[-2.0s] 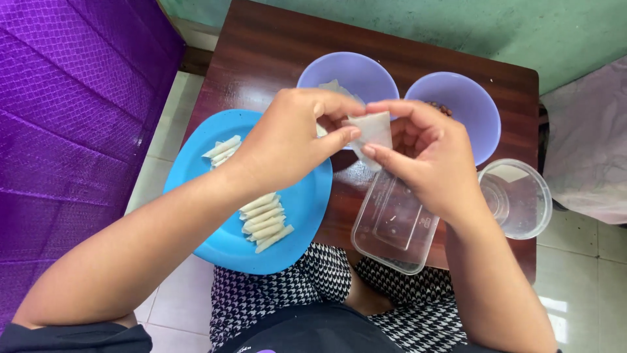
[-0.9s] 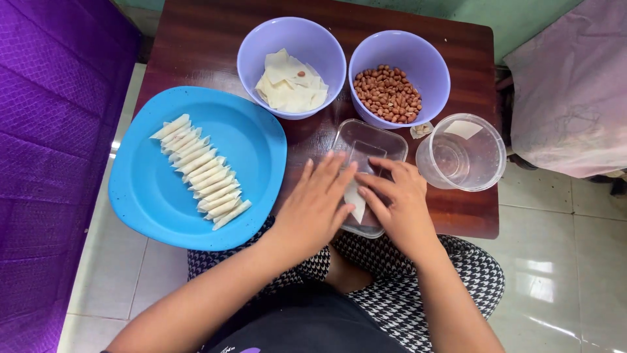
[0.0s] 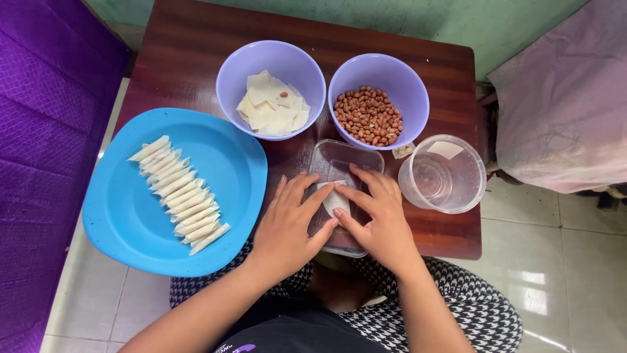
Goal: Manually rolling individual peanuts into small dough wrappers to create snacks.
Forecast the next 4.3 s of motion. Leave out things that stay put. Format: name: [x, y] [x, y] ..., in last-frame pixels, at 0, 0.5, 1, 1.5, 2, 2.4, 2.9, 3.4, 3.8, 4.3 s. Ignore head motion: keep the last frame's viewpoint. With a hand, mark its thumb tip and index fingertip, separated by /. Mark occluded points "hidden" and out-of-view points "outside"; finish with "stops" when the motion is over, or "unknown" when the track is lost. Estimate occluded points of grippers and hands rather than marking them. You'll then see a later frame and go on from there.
white triangular dough wrapper: [334, 199] [337, 202] [332, 195] [335, 188] [349, 184] stops
left hand: [336, 222]/[331, 185] [339, 228]/[327, 178] [342, 238]/[325, 180] [338, 229]/[324, 177] [350, 236]/[339, 177] [364, 157]/[372, 139] [359, 120]/[372, 111] [342, 96]/[354, 98] [343, 100]/[351, 104] [346, 115]/[353, 121]
right hand: [334, 210]/[333, 188] [340, 217]/[337, 188] [339, 215]/[332, 187] [339, 214]/[334, 184] [348, 214]/[343, 192] [405, 151]/[396, 112] [379, 126]/[382, 115] [415, 115]/[407, 98] [388, 121]/[382, 113] [380, 124]/[380, 124]

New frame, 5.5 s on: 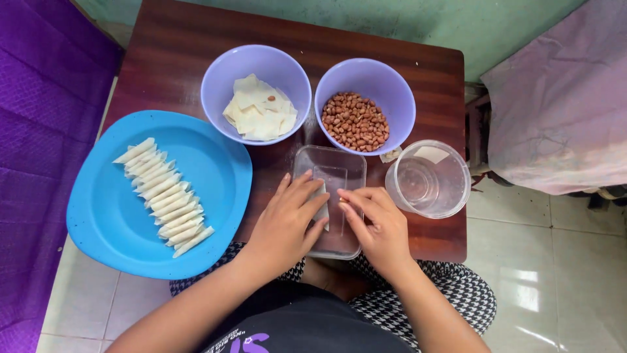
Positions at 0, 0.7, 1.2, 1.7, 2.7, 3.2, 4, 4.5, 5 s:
white triangular dough wrapper: [321, 205] [319, 198] [322, 198] [317, 202] [316, 198] [314, 196] stops
small peanut: [342, 200] [322, 217] hidden hidden [317, 214] hidden hidden hidden hidden
left hand: [324, 217]/[326, 195] [333, 231]/[318, 172] [311, 208]/[325, 182] [312, 217]/[316, 197] [307, 213]/[317, 191] [310, 213]/[315, 201] [311, 215]/[315, 200] [314, 217]/[314, 218] [313, 214]/[314, 210]
right hand: [342, 205]/[339, 193] [327, 219]/[319, 208] [327, 214]/[322, 204] [327, 212]/[320, 202] [321, 217]/[317, 212] [317, 226]/[313, 208] [321, 216]/[315, 208] stops

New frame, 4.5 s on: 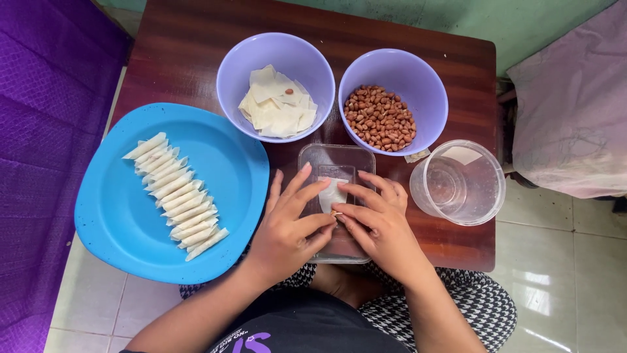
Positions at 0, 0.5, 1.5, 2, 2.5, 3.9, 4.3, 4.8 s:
left hand: [332, 220]/[333, 221] [331, 216]/[332, 212] [331, 220]/[330, 213] [331, 224]/[328, 211] [330, 220]/[330, 214] [331, 226]/[330, 204] [328, 219]/[329, 204] [329, 218]/[325, 210]

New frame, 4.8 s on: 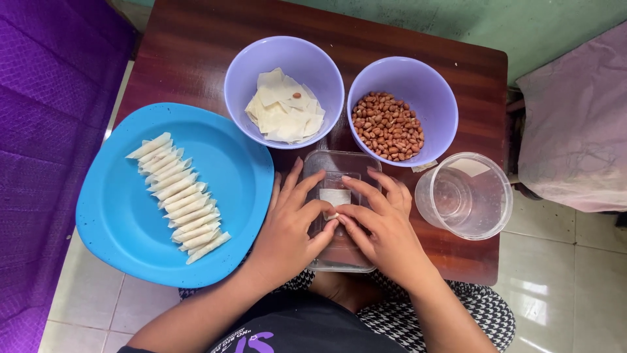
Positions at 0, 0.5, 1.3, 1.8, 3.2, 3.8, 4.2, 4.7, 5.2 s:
right hand: [340, 217]/[338, 209] [341, 220]/[338, 212] [341, 216]/[341, 210] [339, 220]/[335, 208] [343, 210]/[341, 203] [464, 200]/[443, 182] [416, 237]/[395, 201] [364, 205]/[348, 200] [354, 219]/[331, 198]

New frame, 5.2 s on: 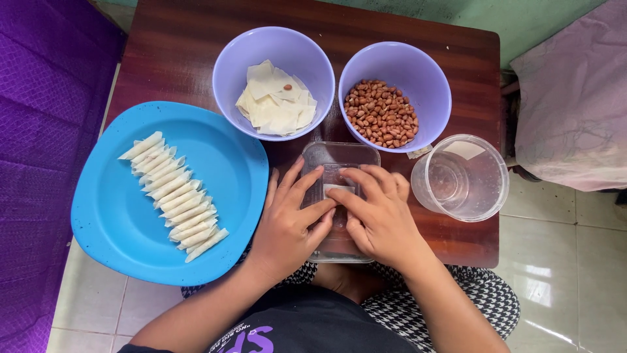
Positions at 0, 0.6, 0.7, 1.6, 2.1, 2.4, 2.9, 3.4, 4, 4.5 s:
white triangular dough wrapper: [337, 192] [338, 194] [336, 194] [341, 200] [331, 200] [332, 202] [335, 201] [334, 203] [340, 208] [334, 243]
left hand: [331, 207]/[334, 203] [330, 209]/[335, 204] [331, 210]/[334, 204] [331, 207]/[330, 202] [330, 207]/[329, 193] [329, 207]/[332, 199] [330, 207]/[331, 198] [334, 208]/[333, 194] [346, 221]/[345, 211] [342, 253]/[344, 245]
right hand: [351, 209]/[327, 190] [340, 210]/[336, 200] [338, 208]/[338, 200] [337, 209]/[338, 196] [341, 204]/[339, 197] [340, 203]/[338, 196] [339, 203]/[338, 196] [340, 205]/[338, 198] [345, 218]/[338, 217] [347, 255]/[345, 240]

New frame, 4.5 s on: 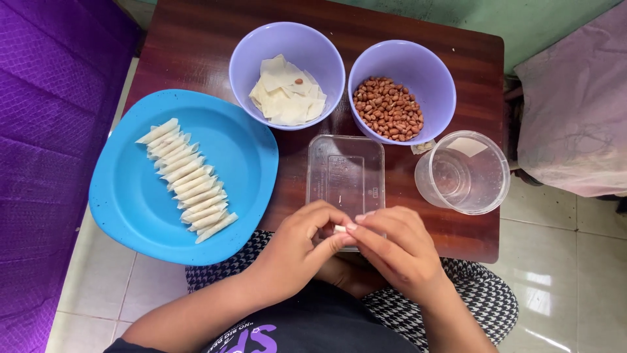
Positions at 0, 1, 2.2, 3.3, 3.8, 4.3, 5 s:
white triangular dough wrapper: [341, 228] [166, 230] [133, 178] [125, 179] hidden hidden hidden
white triangular dough wrapper: hidden hidden hidden hidden [261, 87] [275, 95] [299, 155]
left hand: [348, 239]/[350, 231] [172, 242]/[164, 226] [128, 183]/[133, 177] [136, 177]/[139, 170] [255, 134]/[255, 114] [269, 122]/[265, 116] [276, 149]/[291, 144]
right hand: [353, 242]/[351, 226] [190, 235]/[172, 222] [144, 171]/[149, 169] [184, 162]/[168, 155] [292, 131]/[288, 118] [287, 128]/[290, 123] [323, 174]/[315, 172]

